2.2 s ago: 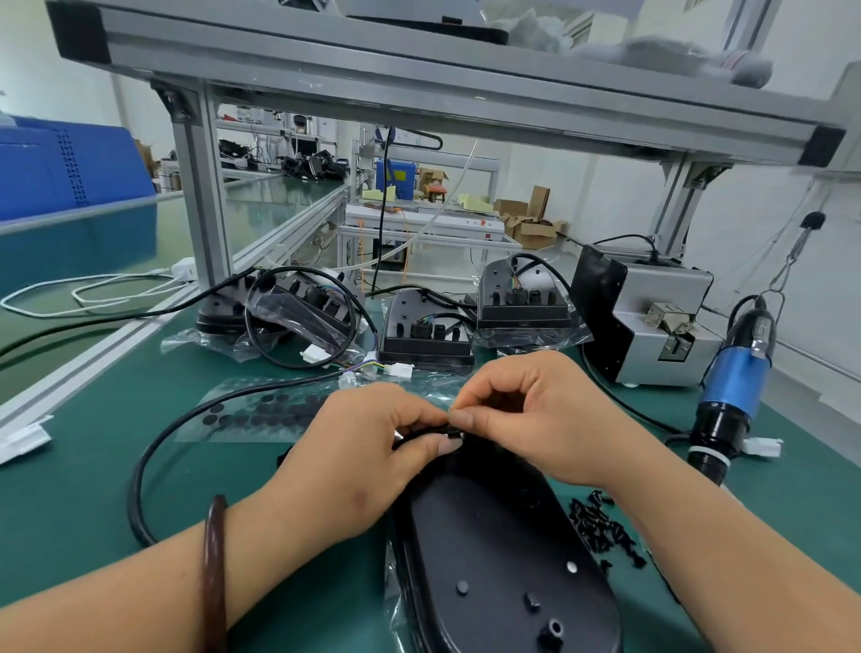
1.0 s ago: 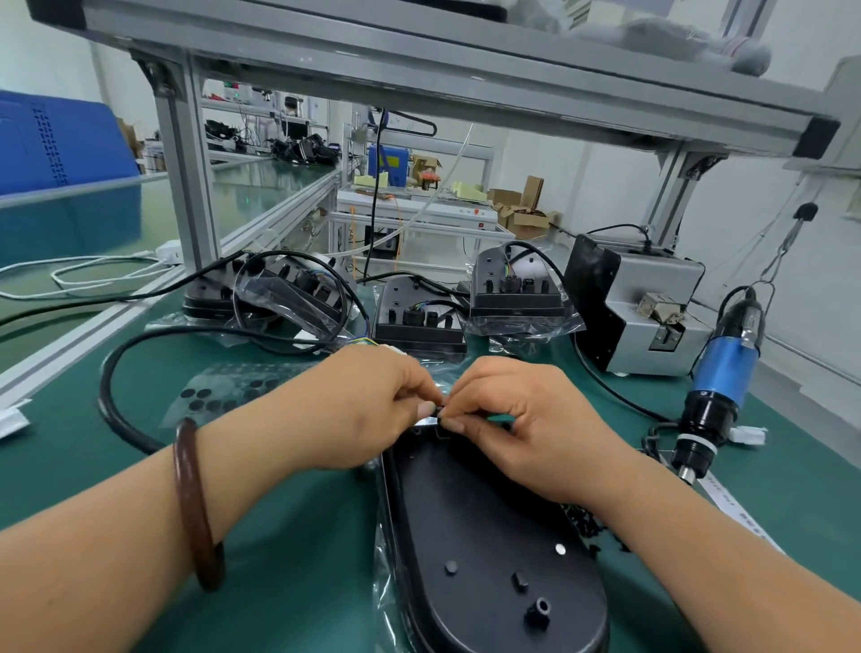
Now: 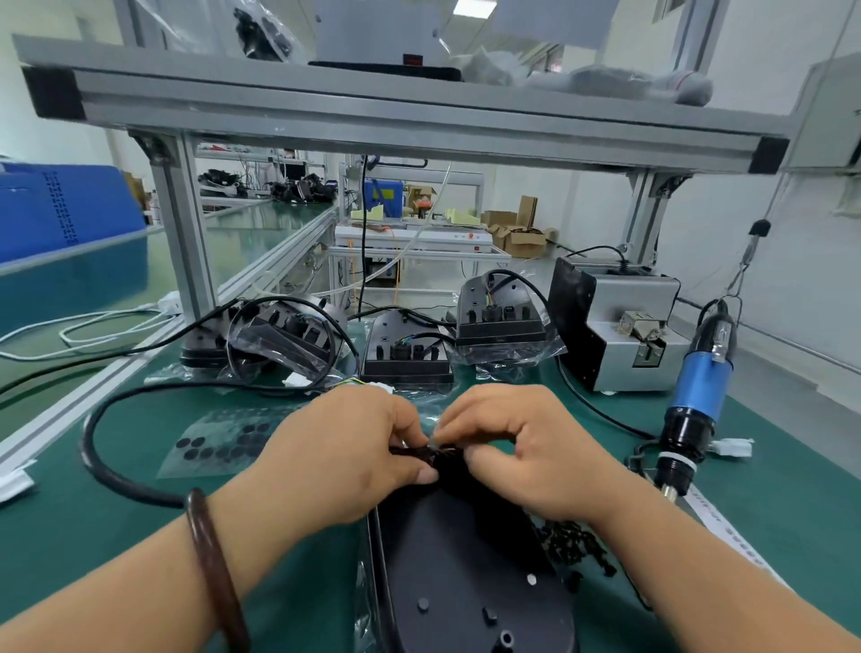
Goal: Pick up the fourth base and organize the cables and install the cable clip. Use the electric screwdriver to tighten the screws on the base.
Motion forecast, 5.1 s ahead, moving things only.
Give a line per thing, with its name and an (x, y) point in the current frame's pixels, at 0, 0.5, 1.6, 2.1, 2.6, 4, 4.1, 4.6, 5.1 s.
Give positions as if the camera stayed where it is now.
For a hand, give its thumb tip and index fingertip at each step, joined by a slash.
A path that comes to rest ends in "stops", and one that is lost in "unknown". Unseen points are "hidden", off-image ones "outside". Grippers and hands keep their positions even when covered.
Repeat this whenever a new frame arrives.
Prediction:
blue electric screwdriver: (700, 390) (700, 390) (700, 398) (708, 343) (526, 247) (502, 246) (500, 247) (456, 240) (444, 243)
black cable with white connector: (91, 420) (88, 459) (91, 467) (93, 473) (99, 476) (101, 481) stops
right hand: (473, 445)/(436, 442) (480, 418)/(459, 426) (676, 390)/(669, 405) (679, 330)/(667, 346) (511, 235)/(486, 251) (439, 266)/(456, 238) (438, 267)/(451, 238) (394, 279)/(404, 240) (386, 293)/(383, 238)

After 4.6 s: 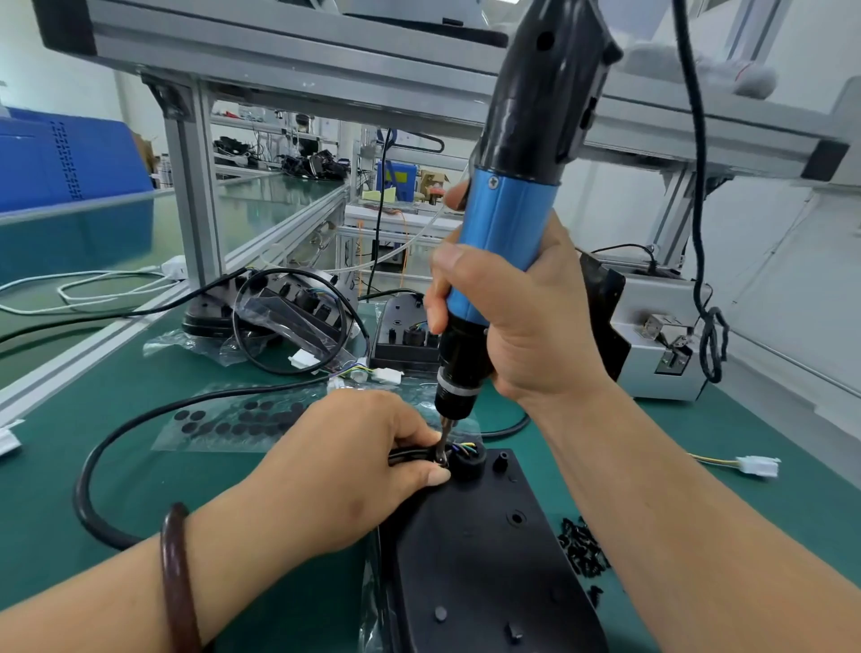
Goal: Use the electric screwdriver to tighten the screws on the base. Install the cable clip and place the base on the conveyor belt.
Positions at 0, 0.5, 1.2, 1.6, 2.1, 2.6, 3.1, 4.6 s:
blue electric screwdriver: (509, 215) hidden (529, 206) (536, 208) (696, 213) (735, 356) (732, 387) (771, 406)
clear sheet of round stickers: (249, 420) (249, 420) (249, 420) (249, 420) (249, 420) (249, 420) (249, 420) (398, 408)
black cable with white connector: (93, 455) (90, 455) (91, 457) (90, 459) (85, 465) (97, 468) (101, 468) (133, 466)
left hand: (449, 470)/(434, 436) (453, 467)/(433, 433) (455, 467)/(435, 429) (454, 466)/(433, 432) (451, 463)/(450, 420) (446, 467)/(448, 433) (445, 469)/(435, 442) (393, 442)/(391, 367)
right hand: (433, 254)/(447, 211) (423, 269)/(425, 206) (429, 263)/(440, 215) (429, 259)/(432, 205) (591, 219)/(615, 212) (667, 346)/(650, 325) (684, 326)/(707, 328) (492, 406)/(488, 392)

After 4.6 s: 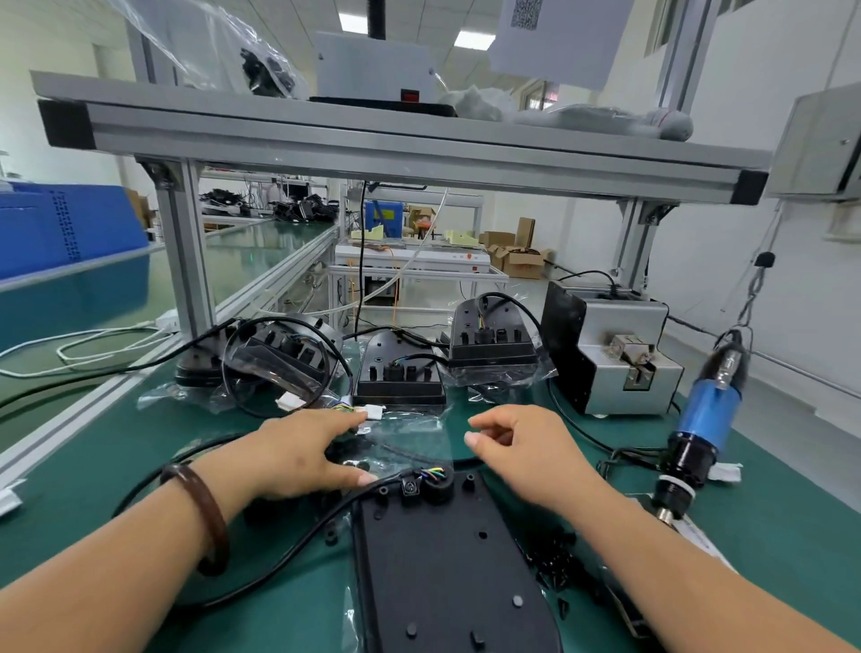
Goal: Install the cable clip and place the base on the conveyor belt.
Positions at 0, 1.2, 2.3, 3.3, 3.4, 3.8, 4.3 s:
clear sheet of round stickers: (377, 442) (370, 443) (300, 426) (284, 443) (284, 444) (407, 448) (431, 459)
left hand: (373, 474)/(371, 403) (423, 421)/(422, 398) (441, 421)/(433, 423) (446, 421)/(429, 418) (446, 423)/(432, 417) (420, 414)/(428, 383) (438, 441)/(452, 433)
right hand: (466, 433)/(463, 420) (447, 417)/(448, 365) (445, 422)/(442, 411) (446, 414)/(449, 417) (448, 416)/(450, 420) (458, 419)/(462, 431) (488, 523)/(491, 524)

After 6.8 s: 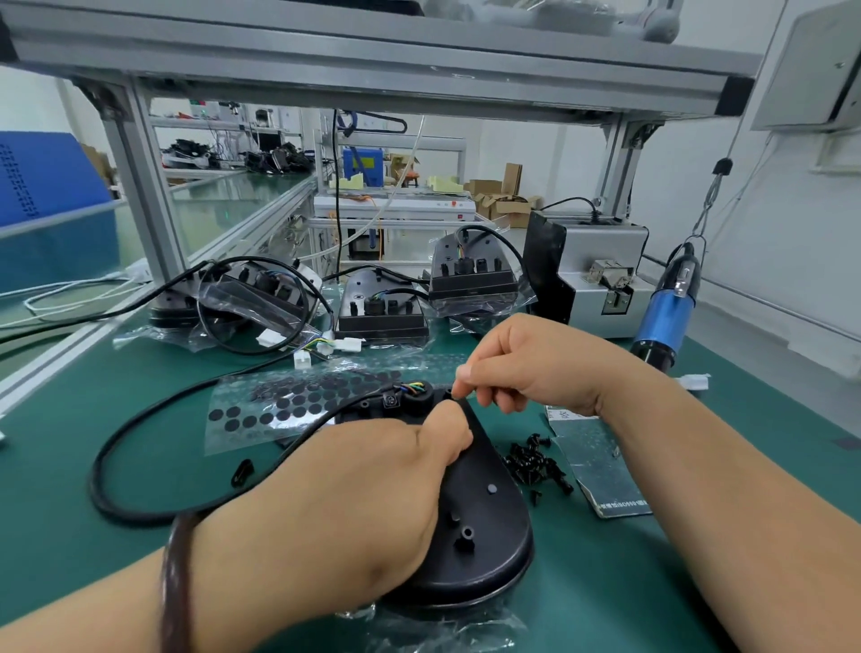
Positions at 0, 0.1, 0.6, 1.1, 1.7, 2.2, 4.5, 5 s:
black oval plastic base: (451, 501) (451, 501) (451, 501) (451, 501) (451, 501) (451, 501) (266, 382) outside
black cable with white connector: (102, 455) (102, 455) (102, 455) (90, 458) (414, 232) (518, 378) (176, 254) outside
left hand: (452, 437)/(453, 433) (455, 455)/(456, 461) (459, 437)/(451, 452) (148, 383)/(117, 410) (448, 103)/(462, 79) (359, 293)/(363, 301) (203, 439)/(126, 339) outside
right hand: (455, 371)/(456, 400) (461, 358)/(461, 385) (448, 329)/(450, 350) (446, 326)/(448, 345) (388, 203)/(389, 267) (516, 385)/(510, 345) (383, 334)/(363, 294) outside

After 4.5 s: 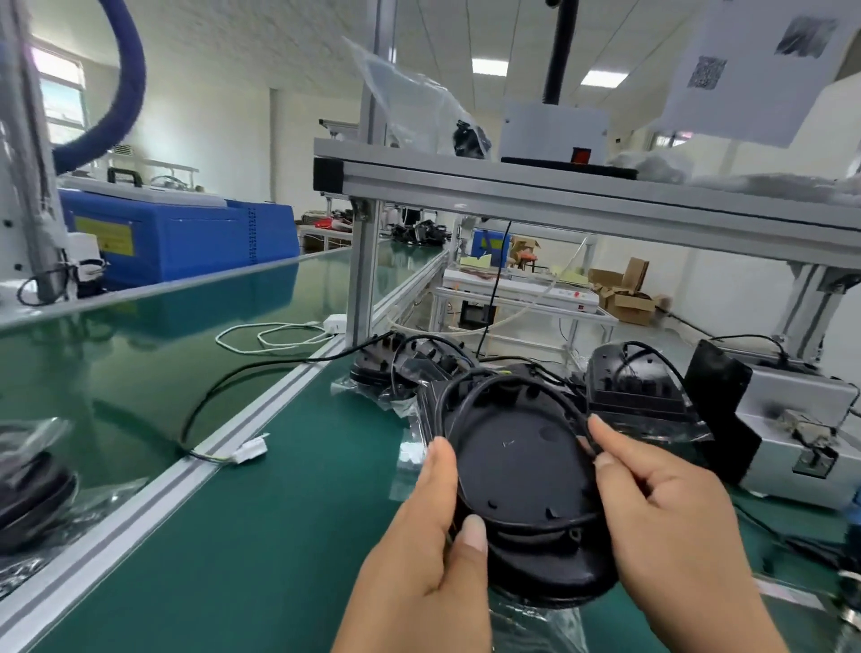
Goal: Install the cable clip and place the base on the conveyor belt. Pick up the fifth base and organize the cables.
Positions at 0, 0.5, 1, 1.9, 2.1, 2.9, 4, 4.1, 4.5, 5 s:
black oval plastic base: (522, 485) (171, 446) outside hidden hidden hidden hidden hidden hidden hidden
clear sheet of round stickers: (410, 458) (410, 458) (410, 458) (410, 458) (410, 458) (410, 458) (410, 458) (410, 458) (410, 458) (584, 457)
black oval plastic base: (430, 364) (430, 364) (430, 364) (430, 364) (430, 364) (450, 370) (504, 334) (511, 339) (568, 353) (605, 352)
black cable with white connector: (504, 382) (126, 342) outside hidden hidden hidden hidden hidden hidden hidden
black cable with white connector: (430, 338) (430, 338) (430, 338) (430, 338) (430, 338) (446, 331) (547, 313) (557, 314) (510, 383) (542, 344)
left hand: (472, 520)/(459, 436) (146, 515)/(62, 419) outside unknown
right hand: (597, 457)/(581, 416) (305, 401)/(282, 368) outside outside outside/(9, 355) (482, 358)/(474, 382) (511, 286)/(521, 258) (519, 291)/(512, 295) (597, 309)/(573, 339) (638, 320)/(611, 345)

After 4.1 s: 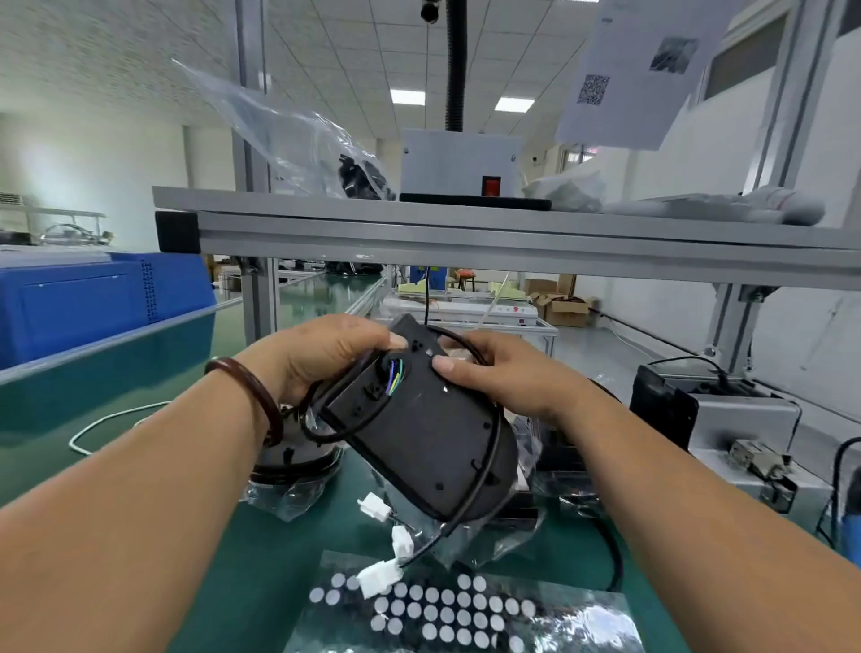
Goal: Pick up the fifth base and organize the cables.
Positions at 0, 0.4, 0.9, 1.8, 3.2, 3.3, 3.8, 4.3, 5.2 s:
clear sheet of round stickers: (455, 613) (455, 613) (494, 632) (525, 552) stops
black oval plastic base: (426, 424) (497, 438) (541, 425) (552, 592) outside stops
black cable with white connector: (484, 370) (441, 468) (477, 409) (603, 640) (609, 356) (596, 398) (417, 501) (383, 478) (563, 390)
left hand: (406, 346)/(411, 363) (405, 426)/(419, 442) (482, 594)/(475, 557) (420, 444)/(445, 467) (528, 481)/(489, 390) (550, 452)/(474, 348) (592, 229)/(567, 231) (577, 308)/(513, 315) (569, 472)/(560, 416)
right hand: (429, 359)/(426, 358) (525, 371)/(503, 408) (574, 374)/(548, 406) (587, 504)/(578, 575) (620, 354)/(612, 346) (611, 376)/(609, 366) (603, 287)/(603, 284) (709, 245)/(697, 269) (681, 422)/(670, 429)

